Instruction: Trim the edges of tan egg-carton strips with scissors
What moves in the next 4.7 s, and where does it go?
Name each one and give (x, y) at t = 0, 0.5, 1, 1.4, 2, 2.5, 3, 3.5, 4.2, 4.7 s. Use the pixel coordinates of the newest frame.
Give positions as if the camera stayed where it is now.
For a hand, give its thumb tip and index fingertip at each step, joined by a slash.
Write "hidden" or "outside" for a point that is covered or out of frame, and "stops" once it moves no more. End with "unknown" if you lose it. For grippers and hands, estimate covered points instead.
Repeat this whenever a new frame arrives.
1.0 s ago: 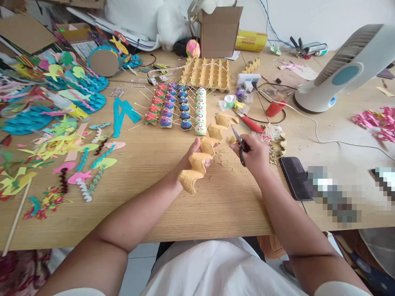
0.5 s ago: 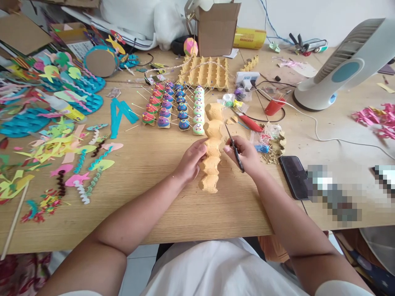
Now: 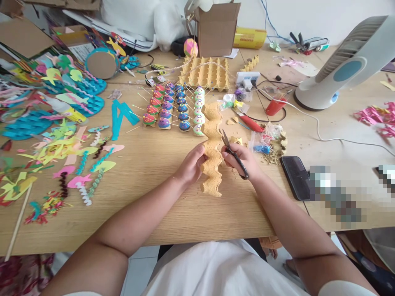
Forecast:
tan egg-carton strip: (212, 150) (213, 150) (213, 149) (213, 147) (214, 149) (233, 147) (219, 150) (211, 162) (190, 145) (189, 142)
black-handled scissors: (232, 153) (231, 152) (231, 151) (237, 144) (236, 146) (246, 149) (238, 147) (251, 141) (236, 150) (236, 148)
left hand: (205, 144)/(217, 146) (205, 145)/(217, 145) (205, 145)/(216, 145) (208, 146)/(214, 139) (218, 157)/(212, 143) (213, 150)/(216, 149) (212, 151)/(212, 135) (213, 155)/(219, 151) (212, 151)/(210, 131) (193, 134)/(202, 135)
right hand: (218, 154)/(224, 157) (218, 154)/(225, 157) (217, 154)/(224, 156) (228, 143)/(228, 147) (221, 152)/(225, 145) (240, 139)/(231, 141) (225, 148)/(226, 146) (246, 132)/(243, 136) (229, 143)/(233, 145) (223, 148)/(228, 150)

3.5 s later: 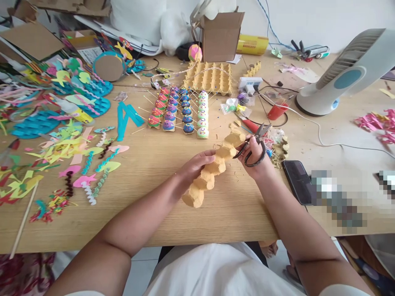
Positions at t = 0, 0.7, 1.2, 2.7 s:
tan egg-carton strip: (215, 164) (194, 148) (193, 144) (191, 143)
black-handled scissors: (254, 145) (240, 153) (239, 151) (229, 152)
left hand: (217, 158)/(222, 154) (216, 154)/(214, 135) (197, 137)/(206, 138) (188, 134)/(201, 137)
right hand: (250, 136)/(246, 139) (233, 146)/(236, 148) (227, 151)/(231, 153) (219, 155)/(227, 151)

